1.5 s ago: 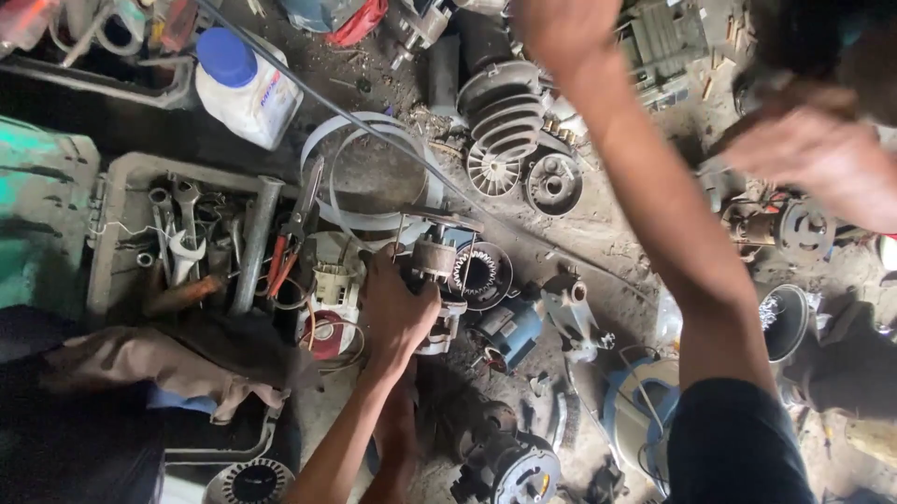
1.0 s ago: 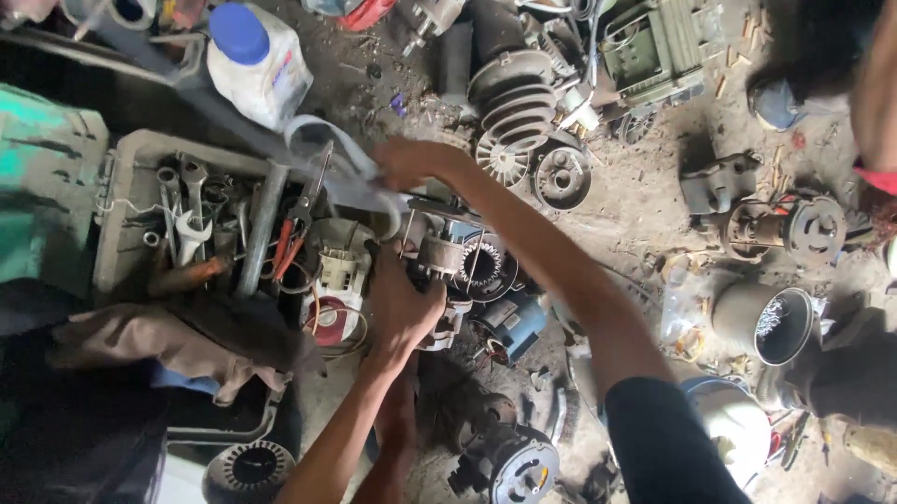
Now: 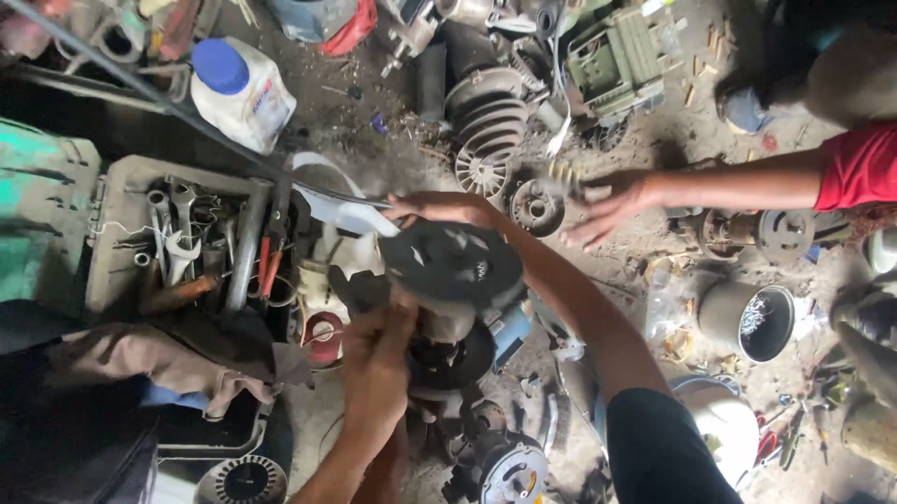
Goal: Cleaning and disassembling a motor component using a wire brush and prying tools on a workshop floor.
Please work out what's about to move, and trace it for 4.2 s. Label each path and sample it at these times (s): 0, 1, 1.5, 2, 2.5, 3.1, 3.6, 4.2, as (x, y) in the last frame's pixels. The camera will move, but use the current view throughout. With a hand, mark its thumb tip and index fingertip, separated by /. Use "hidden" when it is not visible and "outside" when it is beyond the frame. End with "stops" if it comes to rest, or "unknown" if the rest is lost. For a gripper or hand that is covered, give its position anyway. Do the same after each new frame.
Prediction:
coiled white plastic strips: (336, 207) (352, 220) stops
pump assembly with exposed rotor: (446, 308) (364, 85) (326, 82) (353, 83) (379, 99) (389, 71) (399, 45) (399, 45)
left hand: (414, 295)/(427, 336) (323, 97)/(339, 83) (288, 96)/(313, 72) (335, 77)/(352, 64) (337, 87)/(357, 79) (411, 214)/(416, 226) (423, 282)/(479, 242) (419, 290)/(474, 237)
right hand: (404, 196)/(391, 220) (447, 104)/(431, 91) (398, 64)/(382, 70) (397, 44)/(403, 69) (420, 73)/(431, 80) (445, 338)/(477, 271) (442, 347)/(462, 306) (443, 326)/(464, 309)

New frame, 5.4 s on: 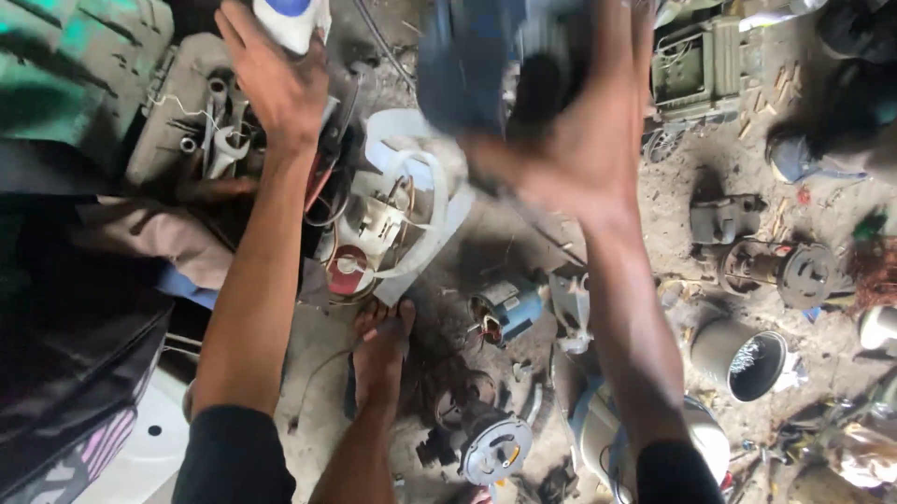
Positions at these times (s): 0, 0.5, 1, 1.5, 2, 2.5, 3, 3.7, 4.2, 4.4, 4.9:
motor housing with toothed stator: (491, 70) hidden hidden hidden hidden hidden outside stops
white bottle with blue cap: (290, 20) (273, 16) (284, 14) (309, 6) (313, 30) outside stops
small blue motor with metal bracket: (507, 309) (507, 309) (507, 309) (507, 309) (507, 309) (507, 309) (494, 307) (553, 252) (744, 41) (709, 8) (674, 5)
left hand: (315, 44)/(254, 7) (303, 48)/(250, 32) (306, 39)/(245, 18) (333, 34)/(269, 13) (338, 40)/(279, 26) (418, 238)/(399, 231) (498, 273)/(474, 299) (559, 265)/(547, 186) outside outside outside

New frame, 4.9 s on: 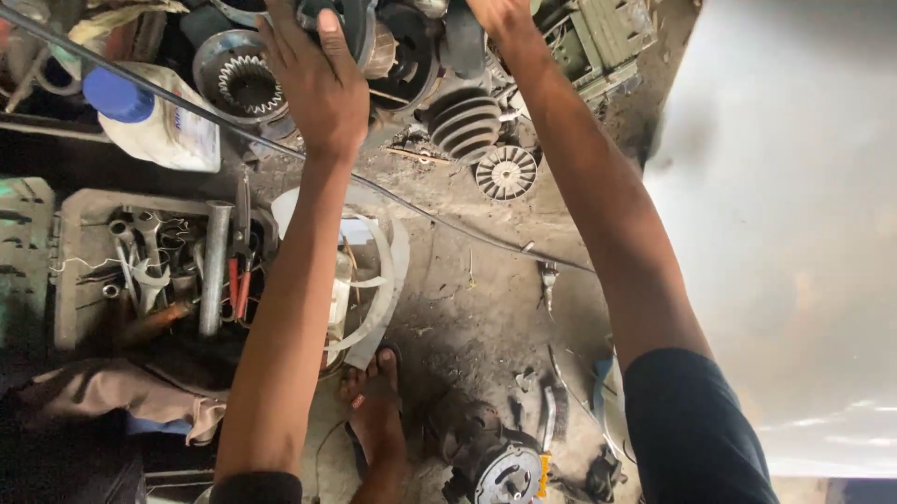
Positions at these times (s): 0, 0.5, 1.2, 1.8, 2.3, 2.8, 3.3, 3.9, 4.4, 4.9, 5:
round metal motor end cover: (509, 479) (509, 479) (509, 479) (461, 499) (462, 431) (462, 442) (446, 476) outside (458, 496) (463, 485) outside
left hand: (331, 30)/outside (312, 10)/outside outside outside (488, 477)/(437, 446) (482, 444)/(417, 418) outside/(403, 478) outside/(413, 494) outside/(406, 474) outside/(431, 501) outside
right hand: (461, 24)/outside (449, 53)/(470, 19) outside (521, 432)/(514, 415) (499, 461)/(502, 424) outside/(491, 480) outside outside outside outside outside

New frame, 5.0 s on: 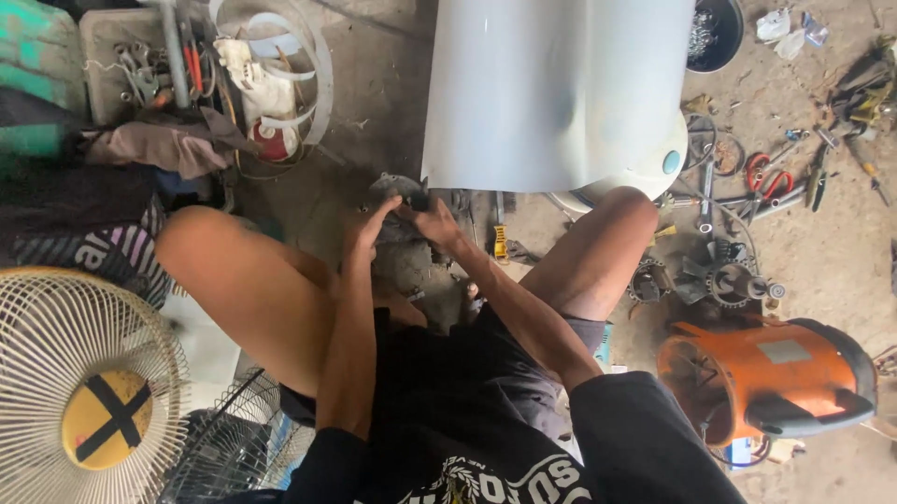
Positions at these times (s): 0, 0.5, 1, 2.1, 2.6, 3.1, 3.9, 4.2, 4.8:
round metal motor end cover: (397, 197) (388, 199) (388, 212) (362, 202) (318, 201) (264, 219) (258, 211) (260, 210) (301, 213)
left hand: (404, 189)/(373, 205) (397, 196)/(360, 210) (398, 205)/(360, 222) (320, 180)/(370, 166) (258, 200)/(308, 152) (202, 230)/(254, 167) (212, 216)/(255, 166) (214, 215)/(258, 167) (233, 221)/(292, 158)
right hand: (394, 205)/(396, 198) (390, 214)/(396, 212) (388, 213)/(396, 209) (399, 239)/(381, 221) (434, 275)/(429, 273) (439, 267)/(419, 251) (376, 214)/(387, 220) (428, 236)/(430, 216) (407, 271)/(413, 270)

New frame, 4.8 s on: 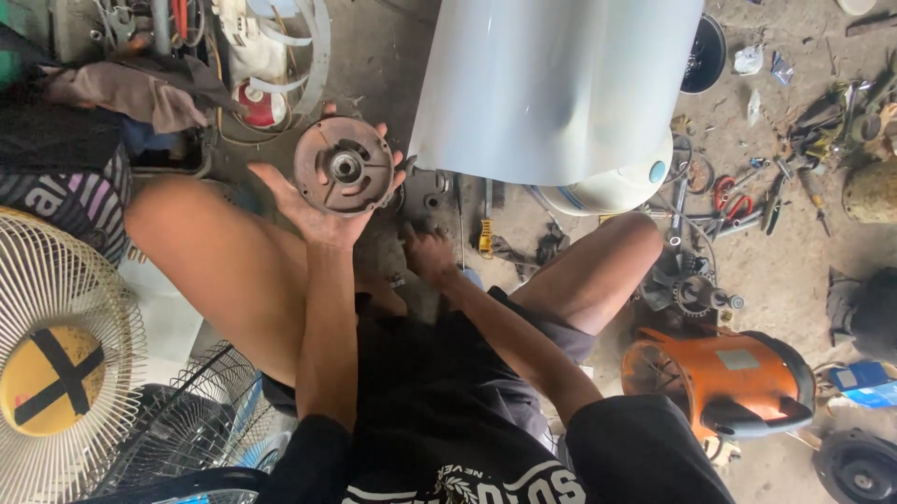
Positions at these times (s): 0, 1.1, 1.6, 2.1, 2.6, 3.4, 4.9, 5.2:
round metal motor end cover: (343, 165) (350, 163) (338, 175) (337, 196) (358, 166) (367, 206) (391, 212) (392, 200)
wire brush with yellow handle: (486, 220) (496, 202) (496, 205) (491, 225) (508, 233) (466, 282) (490, 238) (481, 234)
left hand: (252, 164)/(324, 103) (316, 152)/(319, 115) (363, 162)/(322, 145) (333, 150)/(301, 166) (310, 145)/(343, 111) (302, 177)/(346, 133) (328, 172)/(381, 149) (310, 186)/(360, 127)
right hand: (405, 247)/(410, 247) (487, 215)/(491, 217) (488, 219)/(508, 204) (505, 232)/(511, 231) (516, 283)/(513, 271) (484, 297)/(468, 263) (538, 271)/(501, 258) (530, 267)/(499, 243)

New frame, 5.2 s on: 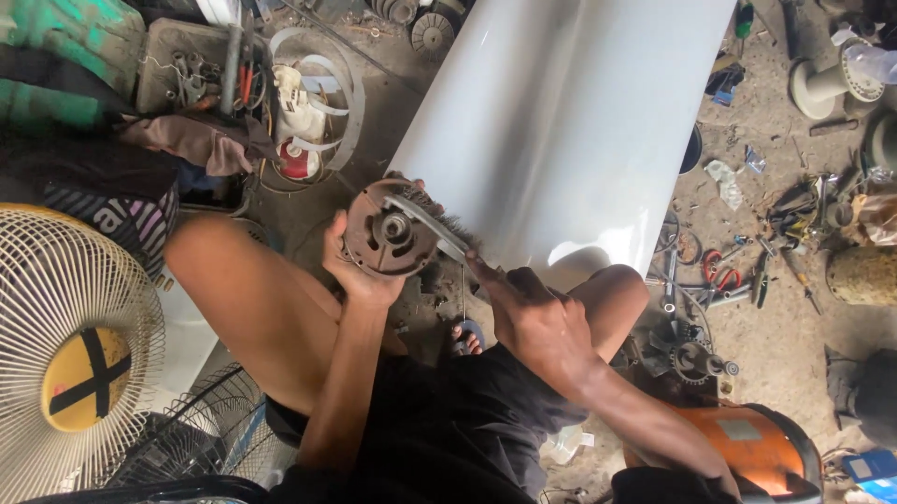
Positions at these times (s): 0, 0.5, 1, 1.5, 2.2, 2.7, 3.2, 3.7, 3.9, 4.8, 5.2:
round metal motor end cover: (392, 227) (398, 227) (397, 229) (401, 242) (381, 251) (380, 251) (382, 241) (387, 237) (374, 234) (369, 233) (381, 232)
left hand: (331, 207)/(375, 171) (338, 213)/(387, 178) (331, 211)/(366, 195) (349, 212)/(386, 192) (324, 221)/(349, 240) (326, 219)/(369, 202) (331, 212)/(370, 196) (338, 208)/(375, 194) (322, 211)/(368, 182) (311, 211)/(344, 193) (322, 218)/(354, 194)
right hand: (498, 285)/(474, 262) (512, 280)/(486, 268) (504, 283)/(481, 260) (512, 284)/(490, 268) (524, 289)/(488, 279) (526, 278)/(492, 274) (520, 272)/(500, 267) (519, 268)/(491, 261) (513, 287)/(487, 270) (520, 280)/(490, 268) (517, 256)/(488, 254)

